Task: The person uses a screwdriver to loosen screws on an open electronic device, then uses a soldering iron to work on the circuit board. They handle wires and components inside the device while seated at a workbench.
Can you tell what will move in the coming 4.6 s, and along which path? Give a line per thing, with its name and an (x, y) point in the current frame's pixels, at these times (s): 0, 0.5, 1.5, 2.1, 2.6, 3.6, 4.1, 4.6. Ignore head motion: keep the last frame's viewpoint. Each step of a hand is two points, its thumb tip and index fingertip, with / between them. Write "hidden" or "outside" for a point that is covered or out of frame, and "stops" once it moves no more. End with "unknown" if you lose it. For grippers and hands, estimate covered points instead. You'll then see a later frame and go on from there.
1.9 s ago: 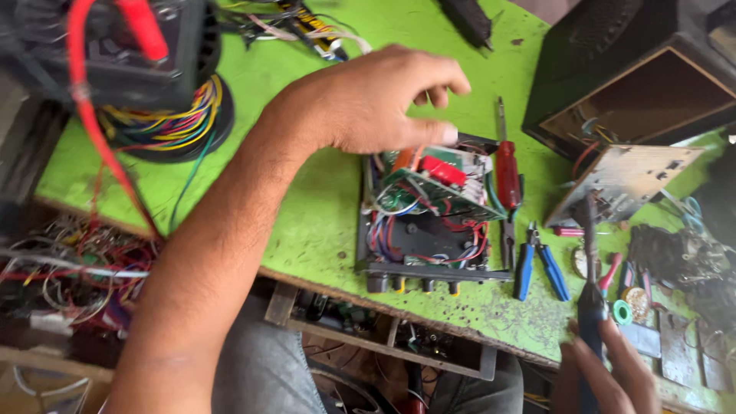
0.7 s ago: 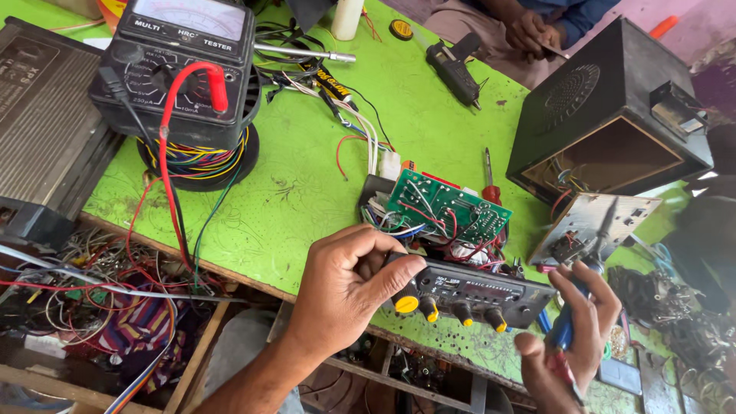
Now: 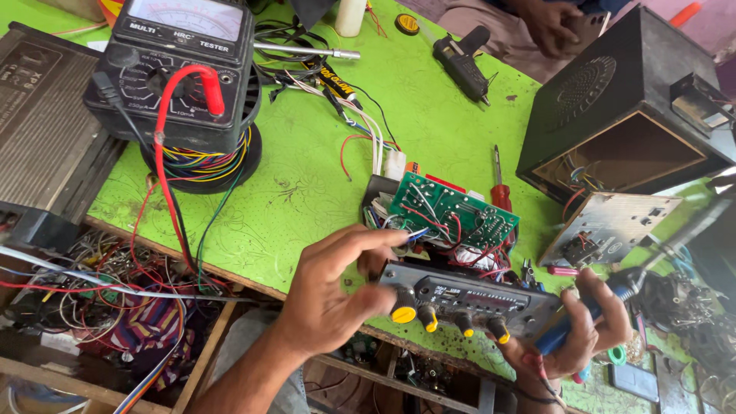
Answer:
left hand: (395, 300)/(400, 249) (374, 302)/(367, 266) (382, 300)/(373, 260) stops
right hand: (505, 332)/(571, 292) (495, 334)/(564, 291) (506, 335)/(561, 291) (504, 335)/(557, 288) (503, 334)/(560, 289) (508, 329)/(558, 289) stops

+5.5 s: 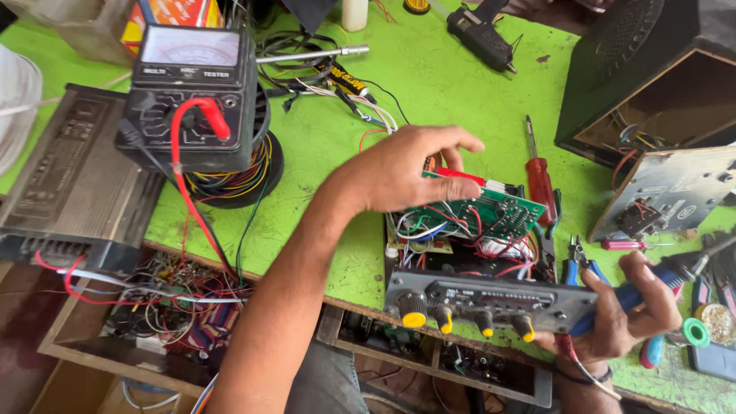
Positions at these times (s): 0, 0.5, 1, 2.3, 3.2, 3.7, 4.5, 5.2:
open amplifier with yellow knobs and green circuit board: (474, 255) (472, 264) (474, 263) (471, 268) (463, 264) (449, 261) stops
blue-handled soldering iron: (665, 276) (649, 271) (651, 270) (654, 269) (665, 276) (652, 336) outside outside
small green spool of solder wire: (695, 332) (695, 332) (695, 332) (695, 332) (695, 332) (695, 332) outside outside
left hand: (473, 196)/(475, 148) (447, 208)/(474, 147) (470, 215)/(464, 111) (490, 182)/(499, 138) (500, 219)/(513, 153) (438, 353)/(426, 332) outside outside
right hand: (536, 321)/(592, 273) (541, 316)/(589, 272) (545, 317)/(590, 270) (558, 301)/(593, 270) (538, 329)/(586, 276) (552, 382)/(596, 352) outside outside

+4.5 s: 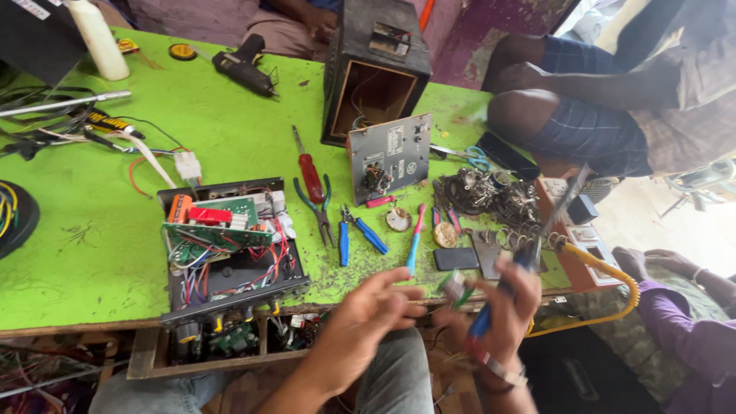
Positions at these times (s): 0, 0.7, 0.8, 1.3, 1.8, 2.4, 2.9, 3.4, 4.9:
blue-handled soldering iron: (520, 265) (485, 323) (471, 320) (492, 333) (552, 355) (541, 359) (476, 366) (468, 361) (465, 360)
small green spool of solder wire: (458, 292) (410, 343) (400, 366) hidden hidden (400, 276) (296, 347) (268, 360) (278, 362)
left hand: (398, 305)/(411, 290) (419, 340)/(432, 329) (417, 348)/(423, 341) (421, 370)/(422, 376) (462, 224)/(454, 224) (423, 242)/(422, 247) (316, 328)/(312, 336) (269, 346)/(273, 357) (280, 351)/(285, 360)
right hand: (432, 306)/(470, 275) (425, 361)/(447, 334) (420, 362)/(436, 337) (443, 356)/(449, 355) (554, 370)/(548, 361) (556, 367)/(535, 360) (519, 356)/(482, 347) (502, 344)/(470, 338) (515, 358)/(486, 350)

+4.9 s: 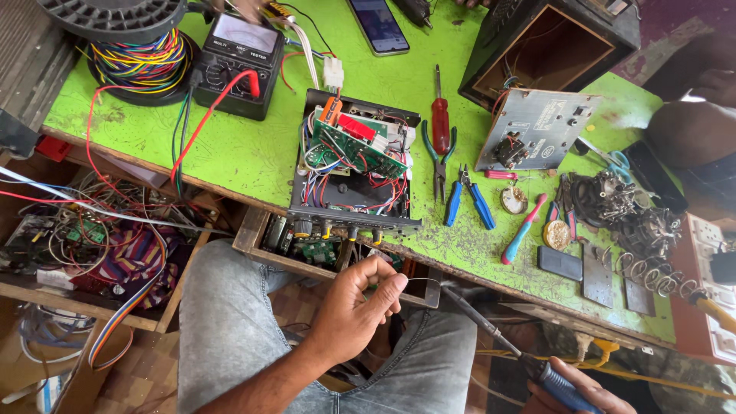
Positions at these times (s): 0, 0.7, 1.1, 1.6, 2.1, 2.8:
blue-handled soldering iron: (531, 363) (530, 362) (531, 361) (598, 338) (603, 302) (472, 251)
small green spool of solder wire: (371, 289) hidden hidden hidden (469, 223) (469, 223)
left hand: (402, 282)/(400, 291) (405, 285)/(400, 295) (409, 281)/(403, 291) (518, 256)/(484, 244) (457, 269)/(447, 250) (354, 157)/(385, 152)
right hand: (593, 385)/(558, 364) (590, 384)/(560, 365) (590, 380)/(556, 356) (607, 356)/(577, 332) (588, 333)/(564, 316) (527, 294)/(517, 271)

